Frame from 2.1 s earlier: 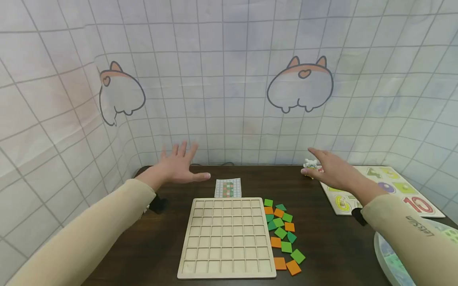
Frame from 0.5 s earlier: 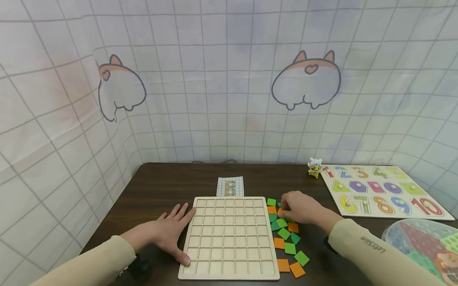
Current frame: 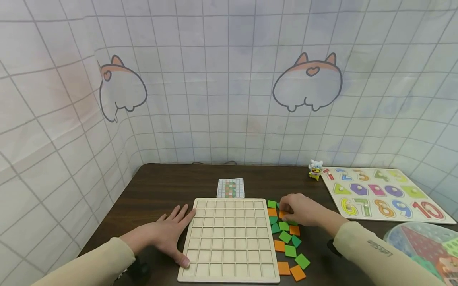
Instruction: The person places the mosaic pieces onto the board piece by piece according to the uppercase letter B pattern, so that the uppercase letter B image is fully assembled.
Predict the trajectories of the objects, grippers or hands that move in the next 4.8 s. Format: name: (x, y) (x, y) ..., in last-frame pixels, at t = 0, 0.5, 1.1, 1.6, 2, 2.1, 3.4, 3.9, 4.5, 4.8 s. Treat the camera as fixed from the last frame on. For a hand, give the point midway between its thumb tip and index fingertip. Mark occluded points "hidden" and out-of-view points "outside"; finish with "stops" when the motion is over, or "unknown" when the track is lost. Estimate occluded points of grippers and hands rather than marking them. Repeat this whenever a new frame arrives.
orange square tile: (283, 214) (284, 215) (269, 208) (232, 212) (221, 211) stops
right hand: (279, 214) (281, 214) (267, 208) (233, 210) (223, 209) (222, 209) (222, 208) (249, 199) (275, 199) (269, 201)

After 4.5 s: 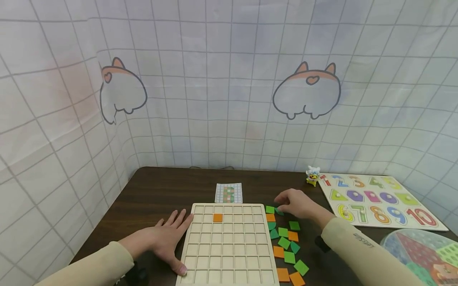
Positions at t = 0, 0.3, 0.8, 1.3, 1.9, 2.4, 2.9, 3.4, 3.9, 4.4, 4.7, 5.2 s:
light green square tile: (270, 210) (269, 210) (269, 208) (270, 207) (267, 199) (241, 209) (229, 215) stops
right hand: (274, 204) (268, 206) (268, 206) (269, 206) (265, 199) (242, 207) (230, 213) (228, 216) (228, 216) (237, 208) (258, 204) (277, 205)

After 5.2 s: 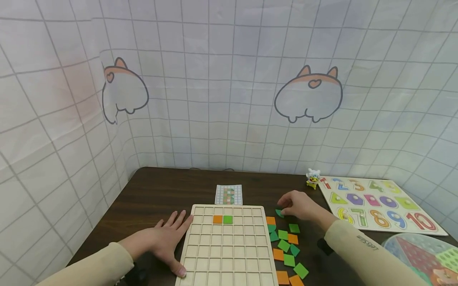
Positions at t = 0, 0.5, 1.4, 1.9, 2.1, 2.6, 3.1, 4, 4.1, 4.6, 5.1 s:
dark green quarter-circle tile: (280, 213) (279, 212) (259, 206) (245, 213) (240, 215) (237, 219) stops
right hand: (277, 207) (276, 212) (254, 205) (243, 209) (239, 213) (236, 217) (236, 217) (248, 210) (255, 210) (268, 215) (268, 216)

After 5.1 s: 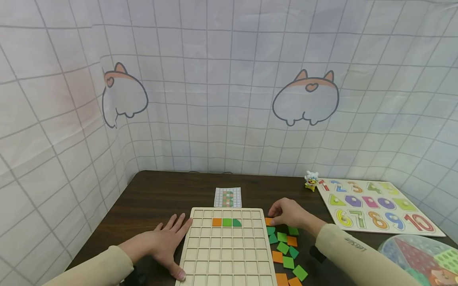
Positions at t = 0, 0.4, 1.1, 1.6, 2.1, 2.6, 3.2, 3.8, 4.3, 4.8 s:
orange square tile: (269, 222) (269, 220) (269, 219) (264, 215) (241, 230) (237, 232) stops
right hand: (267, 218) (267, 218) (268, 218) (262, 214) (241, 228) (237, 231) (237, 229) (237, 229) (261, 222) (265, 227)

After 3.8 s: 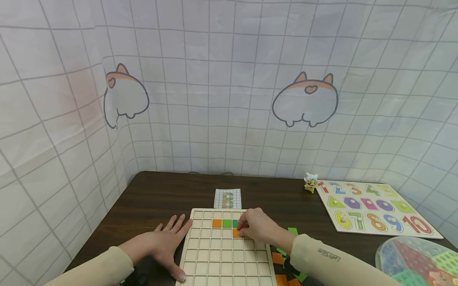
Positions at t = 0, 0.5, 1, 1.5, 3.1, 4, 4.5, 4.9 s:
dark green quarter-circle tile: (270, 232) (270, 232) (270, 232) (270, 231) (245, 231) (237, 243) stops
right hand: (237, 229) (260, 223) (265, 228) (265, 229) (243, 228) (238, 239) stops

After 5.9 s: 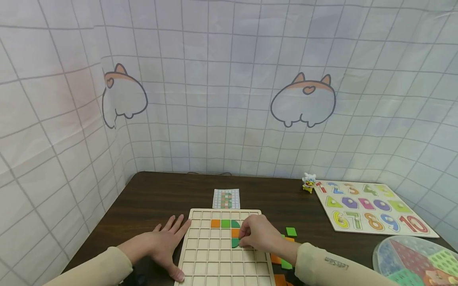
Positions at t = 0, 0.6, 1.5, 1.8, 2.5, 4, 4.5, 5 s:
light green square tile: (291, 231) (291, 231) (290, 229) (288, 221) (257, 224) (226, 244) stops
right hand: (239, 240) (275, 220) (288, 227) (287, 220) (256, 222) (226, 241) (225, 241) (233, 236)

